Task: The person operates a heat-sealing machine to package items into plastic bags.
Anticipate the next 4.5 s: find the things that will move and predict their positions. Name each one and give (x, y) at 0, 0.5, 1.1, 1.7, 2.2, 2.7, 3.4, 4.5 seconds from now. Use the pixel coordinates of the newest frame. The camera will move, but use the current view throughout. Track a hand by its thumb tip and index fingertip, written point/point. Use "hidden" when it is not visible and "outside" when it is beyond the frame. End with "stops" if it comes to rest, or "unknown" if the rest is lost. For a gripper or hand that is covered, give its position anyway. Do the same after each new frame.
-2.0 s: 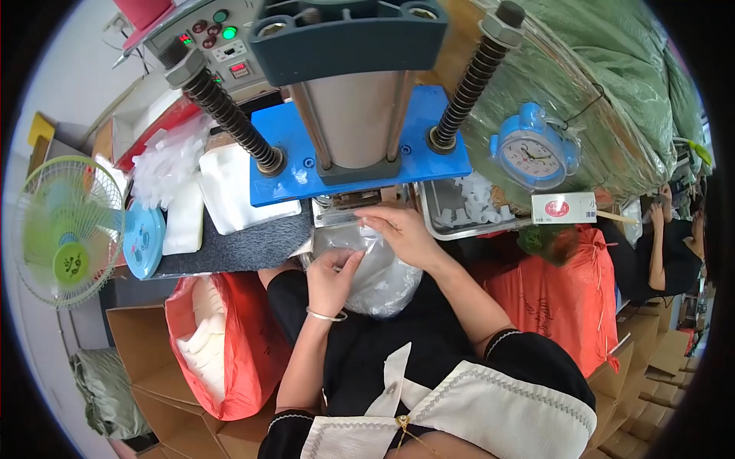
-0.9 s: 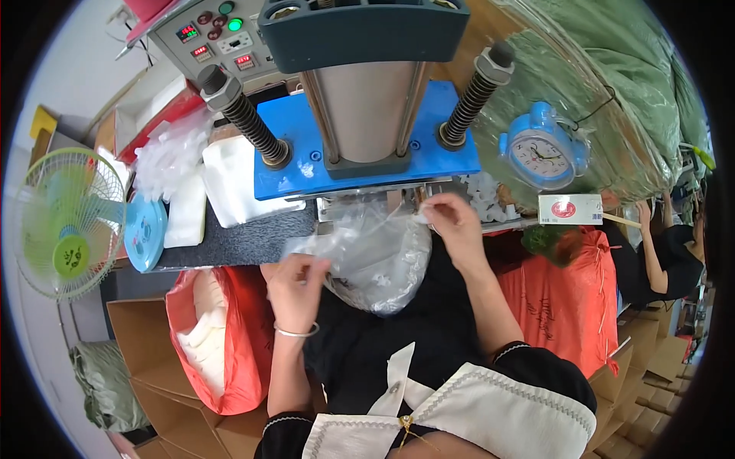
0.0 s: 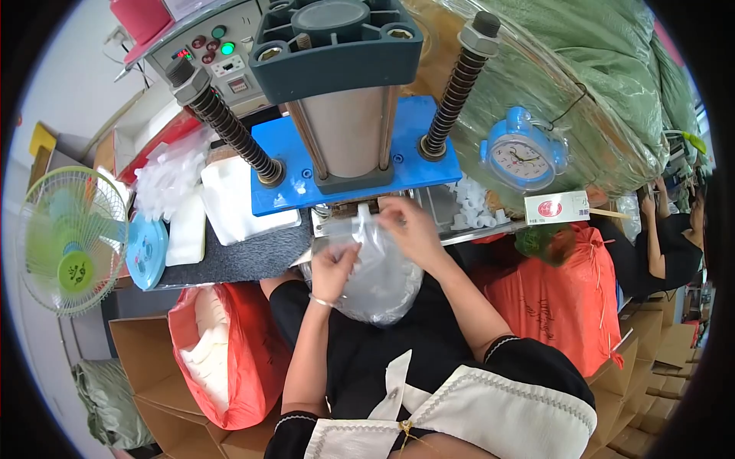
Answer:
clear plastic pouch: (365, 250) (359, 236) hidden hidden hidden hidden hidden hidden
clear plastic pouch: hidden hidden (338, 258) (355, 253) (364, 244) (363, 247) hidden hidden
clear plastic pouch: hidden hidden hidden hidden hidden (283, 260) (365, 254) (358, 236)
white plastic spout: hidden hidden (409, 219) (369, 226) hidden hidden hidden hidden
white plastic spout: hidden hidden hidden hidden hidden (430, 203) (375, 223) hidden
left hand: (357, 247)/(358, 255) (306, 232)/(274, 211) (326, 271)/(319, 274) (362, 258)/(360, 260) (351, 236)/(333, 240) (298, 265)/(295, 264) (361, 257)/(362, 257) (308, 273)/(296, 264)
right hand: (382, 221)/(386, 207) (420, 201)/(426, 187) (414, 220)/(409, 211) (372, 226)/(368, 218) (430, 210)/(426, 197) (428, 208)/(429, 198) (380, 223)/(375, 212) (431, 202)/(433, 193)

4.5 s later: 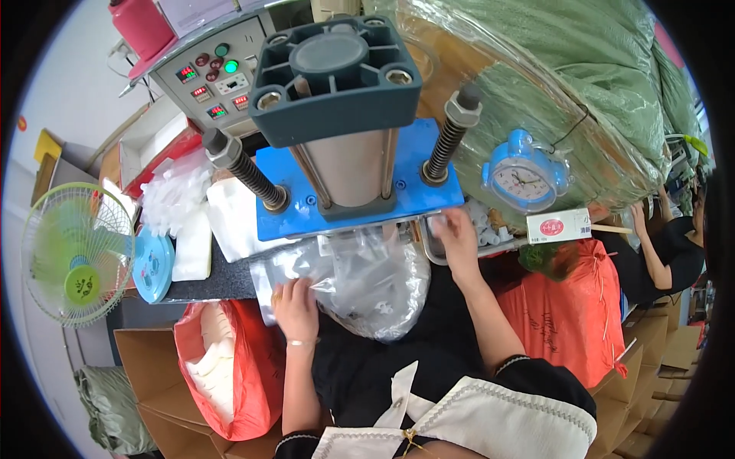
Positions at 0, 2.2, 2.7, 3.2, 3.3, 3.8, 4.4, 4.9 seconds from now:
clear plastic pouch: hidden hidden (284, 275) (359, 277) (363, 274) (369, 263) (420, 238) hidden
white plastic spout: hidden hidden (441, 232) (380, 253) (380, 247) hidden hidden hidden
left hand: (315, 288)/(304, 279) (338, 247)/(317, 244) (300, 279)/(297, 282) (375, 280)/(376, 282) (372, 275)/(374, 279) (354, 250)/(361, 259) (386, 294)/(375, 276) (390, 296)/(375, 280)
right hand: (438, 220)/(440, 211) (444, 215)/(444, 208) (446, 231)/(440, 218) (385, 249)/(378, 238) (387, 246)/(384, 234) (406, 278)/(404, 270) (390, 243)/(389, 228) (384, 238)/(382, 224)

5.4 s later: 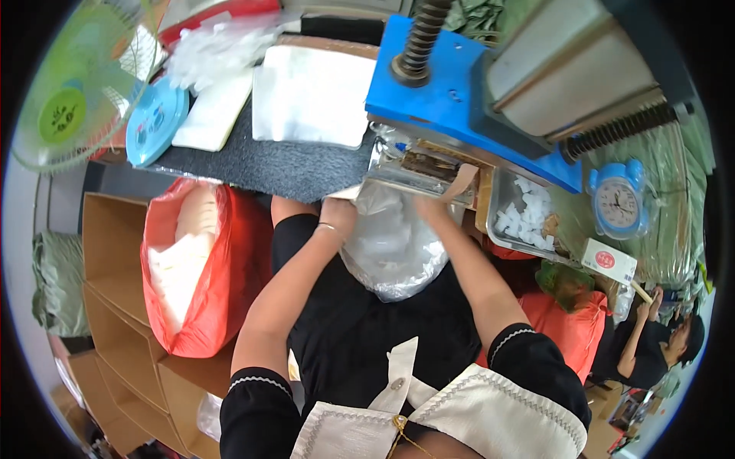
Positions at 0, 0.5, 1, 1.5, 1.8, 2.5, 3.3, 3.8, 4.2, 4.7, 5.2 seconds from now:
large clear plastic collection bag: (393, 243) (409, 232) (479, 266) stops
clear plastic pouch: hidden hidden hidden (332, 165) (414, 211) (423, 206) hidden hidden hidden hidden hidden
clear plastic pouch: hidden hidden hidden hidden hidden hidden (412, 214) (421, 207) (412, 192) hidden hidden
clear plastic pouch: hidden hidden hidden hidden hidden hidden hidden hidden (291, 111) (411, 211) (420, 212)
white plastic spout: hidden hidden hidden (515, 195) (455, 198) (452, 184) (447, 168) hidden hidden hidden hidden
white plastic spout: hidden hidden hidden hidden hidden hidden (454, 194) (452, 186) (451, 179) (449, 171) hidden
white plastic spout: hidden hidden hidden hidden hidden hidden hidden hidden hidden (468, 195) (435, 165)
left hand: (353, 212)/(350, 211) (344, 200)/(324, 185) (348, 183)/(349, 163) (352, 189)/(347, 183) (399, 231)/(390, 229) (412, 184)/(406, 188) (403, 228)/(389, 227) (415, 182)/(409, 193) (359, 172)/(337, 149) (395, 226)/(385, 222) (407, 194)/(405, 204)
right hand: (414, 188)/(420, 174) (366, 252)/(369, 242) (514, 217)/(520, 210) (510, 201)/(512, 189) (466, 202)/(465, 192) (501, 227)/(503, 213) (465, 199)/(460, 176) (505, 188)/(506, 183) (502, 196)/(504, 183) (475, 202)/(469, 193) (476, 188)/(479, 176)

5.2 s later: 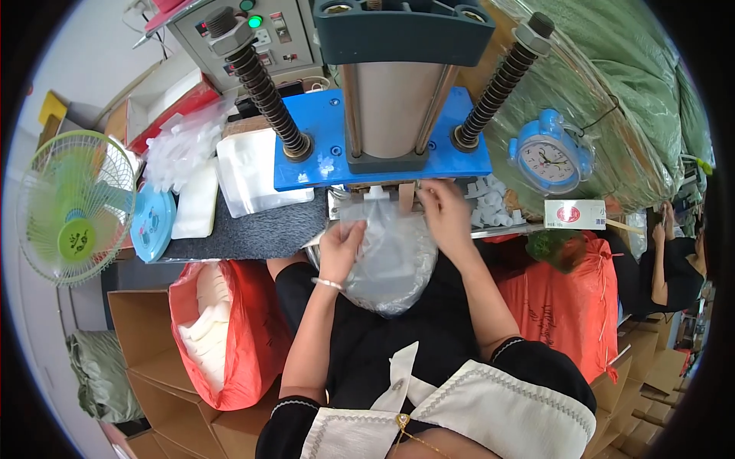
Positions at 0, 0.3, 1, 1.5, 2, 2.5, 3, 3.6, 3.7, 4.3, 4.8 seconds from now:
large clear plastic collection bag: (385, 289) (385, 289) (385, 289) (385, 289) (385, 289) (385, 289) (385, 289) (385, 289) (385, 289) (385, 289) (381, 268)
clear plastic pouch: hidden hidden (368, 249) (383, 227) (377, 226) hidden hidden hidden hidden hidden hidden
clear plastic pouch: hidden hidden hidden hidden (293, 247) (375, 242) (378, 226) (370, 209) hidden hidden hidden
clear plastic pouch: hidden hidden hidden hidden hidden hidden hidden (367, 246) (371, 239) (391, 233) (371, 228)
white plastic spout: (377, 195) (377, 199) (377, 211) hidden hidden hidden hidden hidden hidden hidden hidden
white plastic spout: hidden hidden hidden hidden (448, 202) (391, 214) hidden hidden hidden hidden hidden
white plastic spout: hidden hidden hidden hidden hidden hidden hidden (408, 207) (390, 210) hidden hidden
left hand: (363, 227)/(366, 236) (364, 217)/(339, 220) (369, 259)/(363, 262) (365, 212)/(356, 220) (321, 253)/(313, 257) (384, 244)/(381, 248) (348, 212)/(322, 206) (353, 254)/(345, 253) (365, 254)/(360, 254) (368, 218)/(370, 224) (320, 246)/(303, 242)
right hand: (419, 200)/(420, 188) (453, 192)/(452, 179) (400, 219)/(392, 214) (449, 185)/(450, 175) (447, 207)/(448, 196) (393, 213)/(393, 199) (459, 196)/(457, 191) (417, 206)/(410, 192) (400, 202)/(394, 192) (425, 198)/(426, 193) (422, 235)/(431, 220)

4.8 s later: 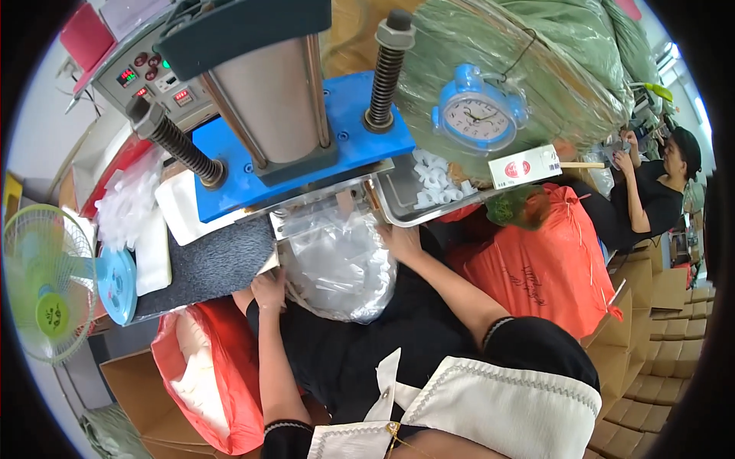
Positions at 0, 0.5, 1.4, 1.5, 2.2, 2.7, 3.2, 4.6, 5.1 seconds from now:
large clear plastic collection bag: (340, 273) (341, 283) (367, 280) (371, 279) (340, 268) (340, 277) (329, 280) (316, 286) (323, 285)
left hand: (282, 266)/(265, 265) (281, 268)/(269, 264) (324, 335)/(324, 334) (326, 334)/(326, 332) (307, 302)/(303, 301) (330, 268)/(328, 268) (324, 269)/(326, 264) (306, 248)/(307, 252) (322, 249)/(323, 248)
right hand: (380, 230)/(386, 213) (372, 215)/(374, 207) (364, 303)/(365, 286) (382, 297)/(388, 280) (317, 315)/(299, 309) (336, 248)/(332, 263) (331, 259)/(335, 269) (336, 237)/(334, 244) (327, 256)/(324, 259)

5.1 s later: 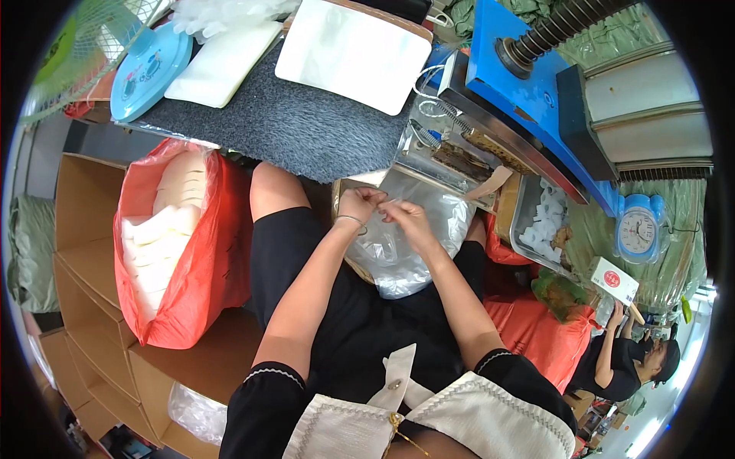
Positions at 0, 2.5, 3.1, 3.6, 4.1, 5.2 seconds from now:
large clear plastic collection bag: (400, 241) (378, 254) outside (197, 405) hidden hidden
left hand: (383, 196)/(383, 196) (376, 329)/(369, 318) outside (201, 369)/(202, 363) (150, 339)/(142, 337) (436, 200)/(435, 197)
right hand: (388, 207)/(382, 208) (421, 239)/(423, 240) outside (313, 394)/(294, 385) (467, 216)/(467, 215) (444, 231)/(449, 229)

